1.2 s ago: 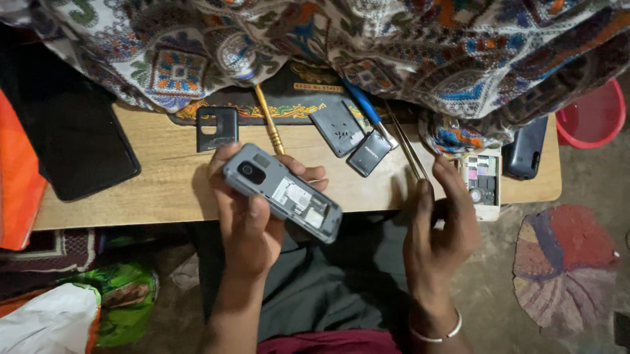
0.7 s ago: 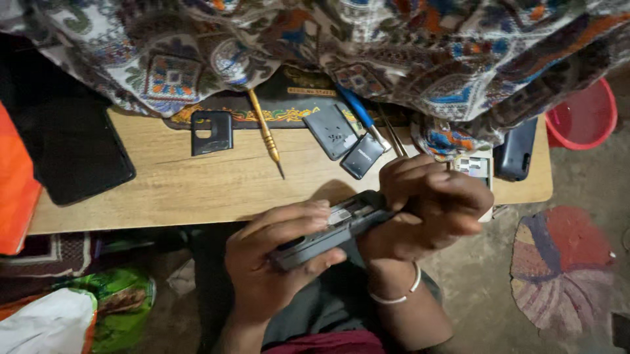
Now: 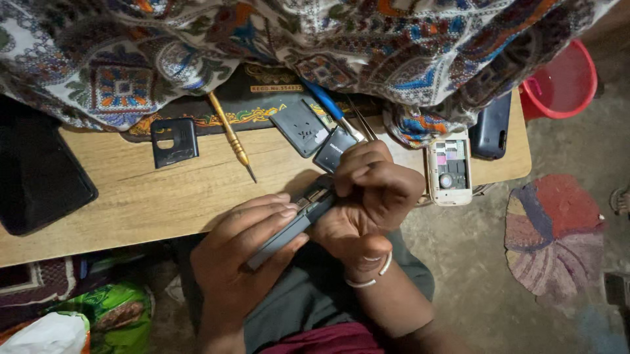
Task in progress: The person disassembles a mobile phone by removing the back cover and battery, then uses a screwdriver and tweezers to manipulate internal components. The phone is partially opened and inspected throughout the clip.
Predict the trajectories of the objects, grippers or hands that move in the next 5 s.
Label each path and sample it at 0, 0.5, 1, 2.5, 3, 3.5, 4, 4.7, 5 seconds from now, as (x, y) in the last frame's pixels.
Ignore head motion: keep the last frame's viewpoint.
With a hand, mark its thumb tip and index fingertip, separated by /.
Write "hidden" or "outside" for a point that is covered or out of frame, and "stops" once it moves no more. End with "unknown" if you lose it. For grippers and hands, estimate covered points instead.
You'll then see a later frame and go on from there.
phone body with circuit board: (293, 228) (300, 233) (299, 235) (328, 244) (323, 244) (328, 246) (301, 249) (230, 234) (230, 239)
gray phone rear housing frame: (293, 222) (299, 227) (297, 230) (328, 236) (323, 236) (315, 237) (301, 240) (231, 231) (231, 235)
left hand: (308, 235)/(288, 212) (315, 241)/(297, 220) (310, 238)/(296, 224) (315, 266)/(304, 247) (326, 260)/(318, 234) (310, 253)/(306, 235) (301, 265)/(246, 207) (229, 270)/(161, 191) (233, 266)/(193, 173)
right hand: (384, 255)/(368, 177) (386, 263)/(361, 190) (387, 279)/(356, 202) (437, 225)/(391, 205) (435, 218)/(381, 209) (406, 248)/(375, 229) (393, 292)/(382, 265) (266, 295)/(276, 235) (276, 311)/(270, 265)

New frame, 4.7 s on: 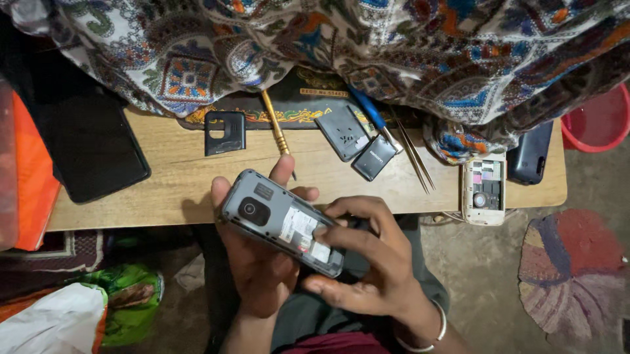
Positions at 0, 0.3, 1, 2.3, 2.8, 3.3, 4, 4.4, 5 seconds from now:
phone body with circuit board: (282, 226) (280, 231) (295, 247) (279, 235) (245, 245) (215, 251) (308, 216) (338, 208) (320, 199)
gray phone rear housing frame: (283, 223) (281, 227) (298, 240) (373, 194) (313, 163) (209, 117) (224, 123) stops
left hand: (283, 259)/(221, 178) (285, 256)/(247, 165) (292, 289)/(270, 174) (270, 259)/(271, 167) (232, 278)/(223, 177) (169, 256)/(185, 194) (285, 232)/(245, 193) (299, 154)/(275, 158) (289, 142)/(271, 141)
right hand: (310, 287)/(324, 232) (318, 304)/(316, 260) (337, 311)/(333, 282) (390, 208)/(383, 185) (319, 174)/(324, 157) (220, 163)/(258, 92) (341, 256)/(356, 207) (360, 238)/(381, 196) (342, 230)/(361, 176)

